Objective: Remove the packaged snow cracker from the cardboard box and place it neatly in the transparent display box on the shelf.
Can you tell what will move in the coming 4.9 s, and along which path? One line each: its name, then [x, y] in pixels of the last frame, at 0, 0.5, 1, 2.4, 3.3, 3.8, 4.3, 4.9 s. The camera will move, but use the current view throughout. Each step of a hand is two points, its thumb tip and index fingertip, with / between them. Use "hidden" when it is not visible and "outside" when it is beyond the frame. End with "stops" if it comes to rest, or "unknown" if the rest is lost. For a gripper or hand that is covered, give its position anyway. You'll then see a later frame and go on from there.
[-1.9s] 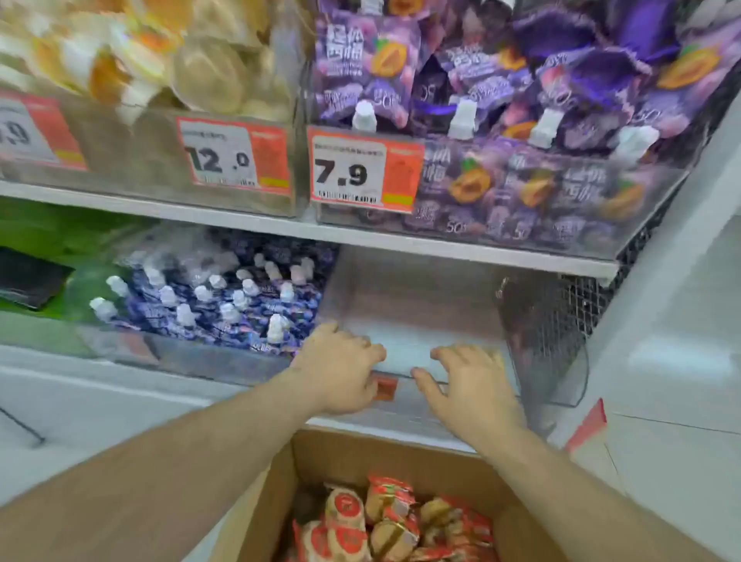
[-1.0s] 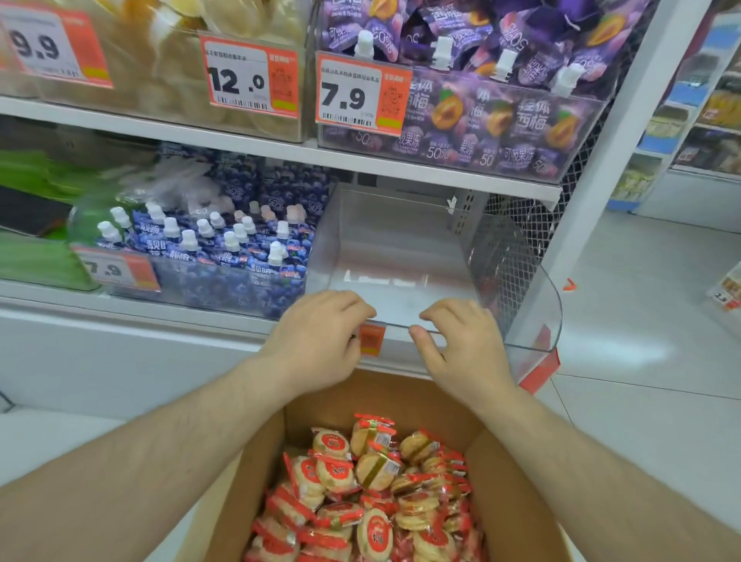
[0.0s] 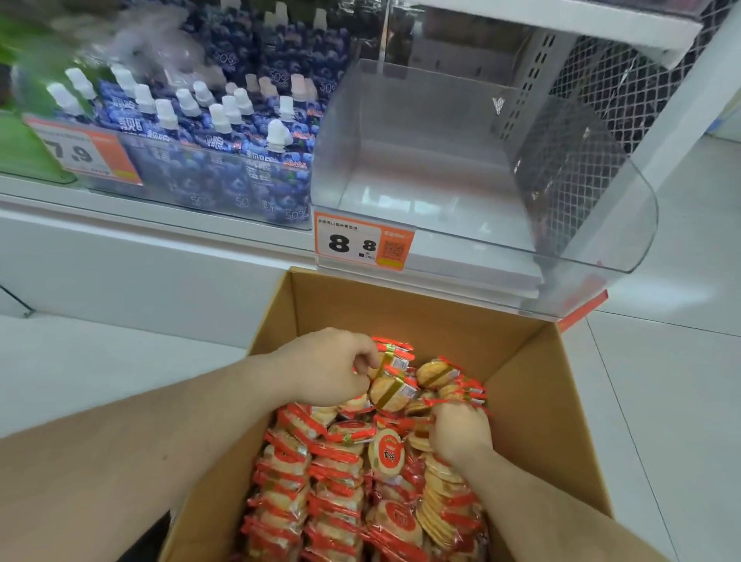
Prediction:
snow cracker packet: [353, 363] [357, 363] [315, 365] [404, 273] [389, 149] [382, 146] [373, 140] [379, 143]
left hand: [367, 375]/[382, 365] [358, 401]/[384, 348] [321, 363]/[360, 337] [403, 308]/[415, 263] [321, 181]/[323, 132] [322, 180]/[325, 132] [321, 159]/[307, 137] [363, 362]/[377, 361]
right hand: [440, 423]/[435, 426] [399, 318]/[390, 352] [437, 465]/[431, 452] [399, 298]/[438, 248] [386, 159]/[403, 156] [389, 151]/[394, 153] [377, 156]/[393, 156] [398, 361]/[402, 364]

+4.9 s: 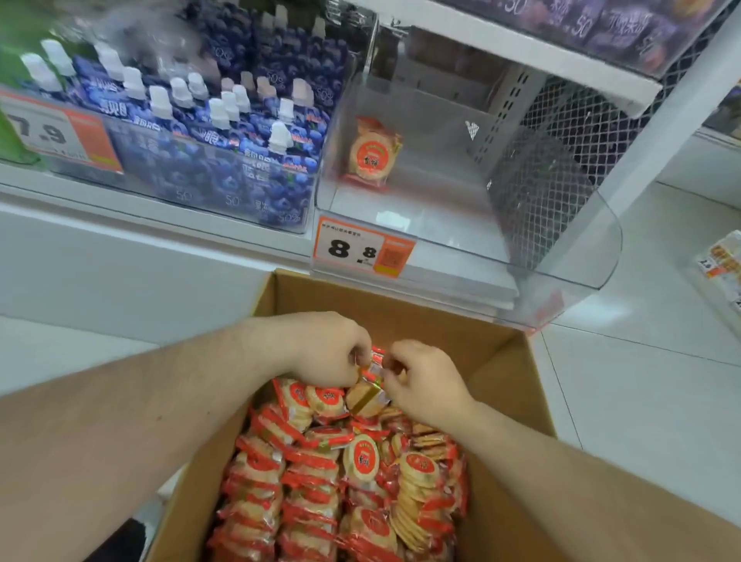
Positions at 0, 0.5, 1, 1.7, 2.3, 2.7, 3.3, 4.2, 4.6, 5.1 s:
snow cracker packet: hidden hidden [358, 372] [330, 347] [379, 318] hidden hidden hidden hidden hidden
snow cracker packet: hidden hidden hidden [406, 430] [420, 330] [417, 324] [399, 180] [366, 168] [364, 166] [363, 206]
left hand: [357, 369]/[369, 368] [355, 400]/[365, 392] [343, 401]/[364, 372] [334, 330]/[349, 319] [375, 322]/[401, 308] [408, 342]/[403, 301] [396, 188]/[373, 149] [320, 193]/[326, 136] [319, 189]/[318, 137] [349, 345]/[356, 332]
right hand: [386, 369]/[390, 371] [402, 468]/[418, 473] [373, 369]/[364, 395] [396, 463]/[408, 444] [410, 349]/[416, 321] [412, 336]/[420, 313] [393, 210]/[395, 198] [368, 176]/[379, 174] [381, 189]/[394, 175] [377, 265]/[374, 271]

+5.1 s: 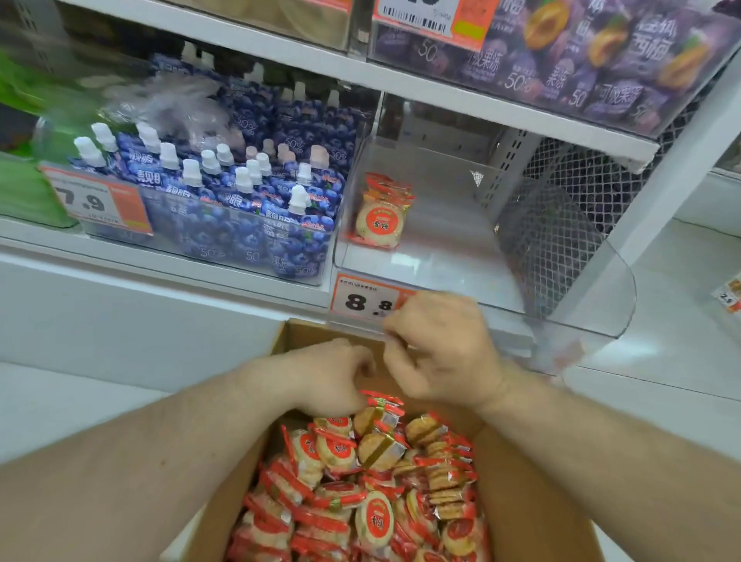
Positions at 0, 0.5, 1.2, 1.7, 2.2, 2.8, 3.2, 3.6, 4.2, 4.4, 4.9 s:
snow cracker packet: [380, 221] [380, 221] [380, 221] [380, 221] [380, 221] [380, 221] [380, 221] [379, 223] [378, 227] [373, 216] [351, 185]
snow cracker packet: [333, 421] [336, 426] [347, 409] [341, 413] [330, 418] [384, 410] hidden hidden hidden hidden hidden
snow cracker packet: [375, 518] [375, 518] [375, 518] [375, 518] [378, 530] [464, 446] [432, 398] [337, 261] [285, 213] [286, 212] [307, 207]
left hand: [367, 399]/[372, 385] [340, 428]/[348, 402] [345, 418]/[350, 365] [339, 405]/[353, 368] [331, 409]/[347, 370] [405, 381]/[399, 387] [427, 399]/[414, 365] [332, 266]/[326, 233] [283, 224]/[299, 202] [285, 222]/[299, 197] [308, 219]/[314, 192]
right hand: [394, 322]/[391, 327] [379, 425]/[380, 448] [373, 396]/[353, 407] [391, 546]/[388, 517] [392, 527]/[396, 495] [471, 435]/[447, 417] [446, 388]/[447, 388] [405, 258]/[407, 245] [405, 231]/[401, 236] [392, 213]/[396, 225] [405, 159]/[409, 181]

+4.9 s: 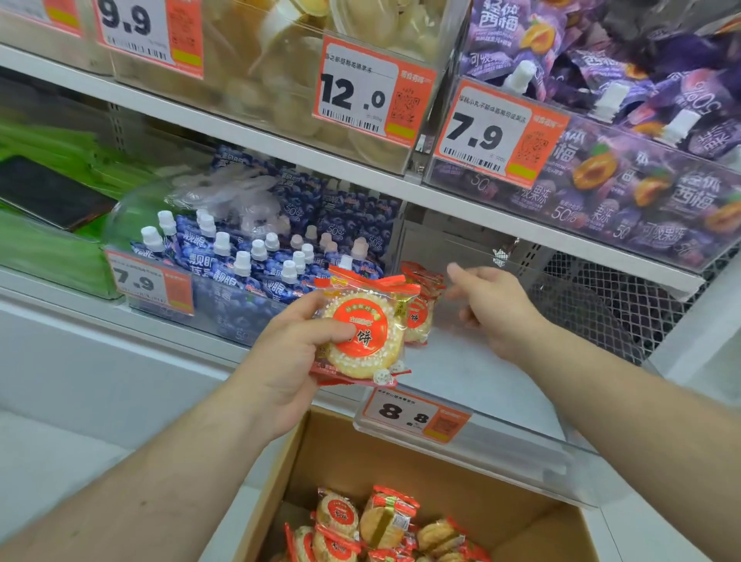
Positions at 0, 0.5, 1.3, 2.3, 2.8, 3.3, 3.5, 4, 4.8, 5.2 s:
snow cracker packet: [362, 329] [452, 291] [408, 319] stops
snow cracker packet: hidden hidden hidden hidden hidden [356, 535] [367, 561] [350, 501] [357, 512] hidden
snow cracker packet: hidden hidden hidden hidden hidden [398, 520] [398, 520] [387, 512] [443, 537] [413, 517]
left hand: [359, 336]/[363, 300] [401, 345]/[383, 288] [406, 383]/[415, 383] [400, 512]/[397, 503] [370, 537]/[368, 516] [368, 539]/[364, 514] [370, 521]/[352, 482] [350, 515]/[375, 455] [338, 533]/[388, 464] [416, 524]/[434, 439]
right hand: [447, 262]/[447, 281] [445, 308]/[444, 296] [389, 340]/[407, 328] [417, 463]/[415, 466] unknown

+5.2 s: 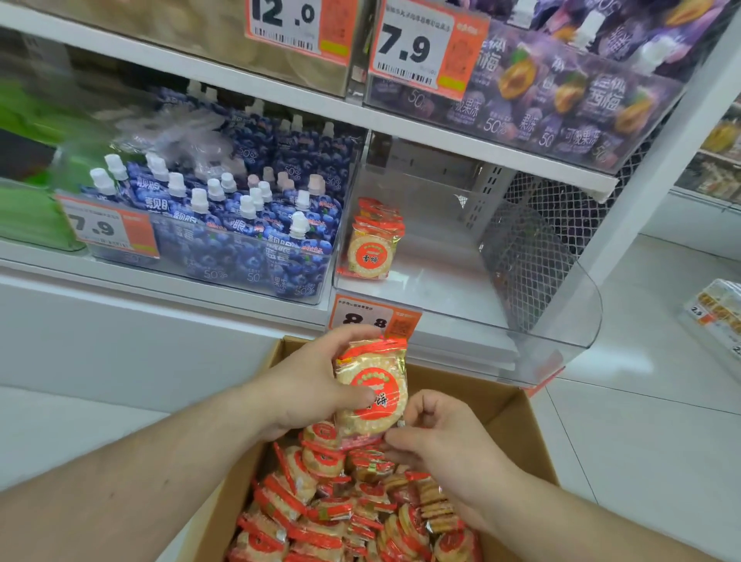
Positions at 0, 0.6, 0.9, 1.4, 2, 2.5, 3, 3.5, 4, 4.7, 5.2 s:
snow cracker packet: [372, 392] [411, 259] [381, 263] [368, 260] stops
snow cracker packet: hidden hidden hidden hidden hidden hidden [379, 455] [331, 435] [326, 438] [349, 420] [362, 418]
snow cracker packet: hidden hidden hidden hidden hidden hidden hidden hidden [386, 492] [450, 439] [399, 420]
left hand: [376, 399]/[389, 333] [374, 275]/[335, 222] [363, 296]/[370, 269] [356, 308]/[369, 284] [377, 371]/[382, 367] [363, 431]/[375, 428] [358, 442]/[357, 402] [327, 441]/[334, 394] [334, 435]/[333, 404] [356, 402]/[360, 373] [394, 367]/[398, 381]
right hand: [384, 443]/[402, 432] [414, 265]/[412, 250] [382, 271]/[386, 266] [359, 276]/[375, 272] [398, 274]/[406, 280] [398, 455]/[406, 465] [400, 459]/[410, 447] [397, 470]/[400, 486] [411, 502]/[405, 500] [489, 445]/[487, 428] [428, 432]/[433, 433]

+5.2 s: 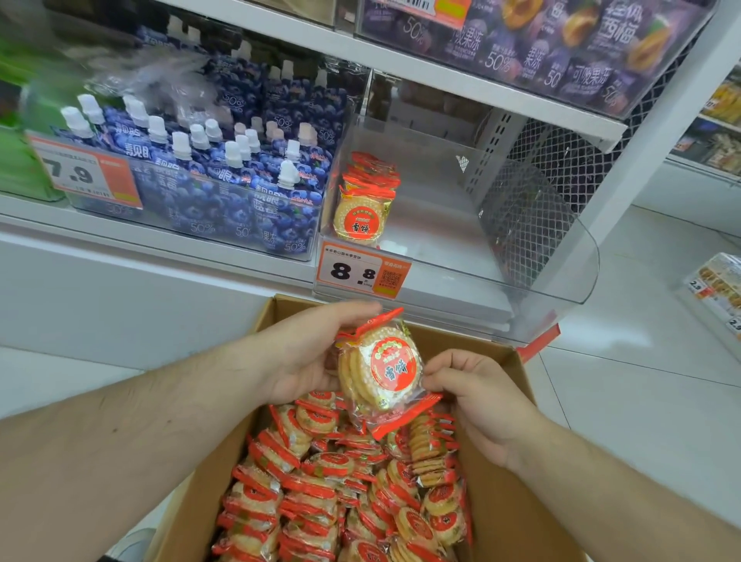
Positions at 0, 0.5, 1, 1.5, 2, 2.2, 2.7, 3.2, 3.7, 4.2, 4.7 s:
snow cracker packet: [388, 370] [390, 355] [383, 219] [358, 223] [358, 227] stops
snow cracker packet: hidden hidden hidden hidden hidden hidden hidden [324, 408] [321, 381] [318, 375] [355, 367]
snow cracker packet: hidden hidden hidden hidden hidden hidden hidden hidden hidden [335, 478] [421, 395]
left hand: [384, 318]/[389, 333] [390, 343]/[404, 301] [339, 260]/[350, 226] [339, 269]/[357, 229] [342, 277]/[353, 220] [342, 278]/[339, 237] [333, 404]/[343, 391] [319, 412]/[331, 391] [307, 380]/[340, 341] [304, 381]/[341, 338] [333, 389]/[374, 324]
right hand: [418, 384]/[422, 383] [389, 357]/[389, 317] [384, 226]/[393, 212] [344, 247]/[366, 218] [359, 251]/[398, 207] [383, 215]/[421, 169] [347, 431]/[352, 441] [365, 466]/[380, 439] [335, 404]/[332, 401] [326, 494]/[353, 477] [427, 427]/[422, 420]

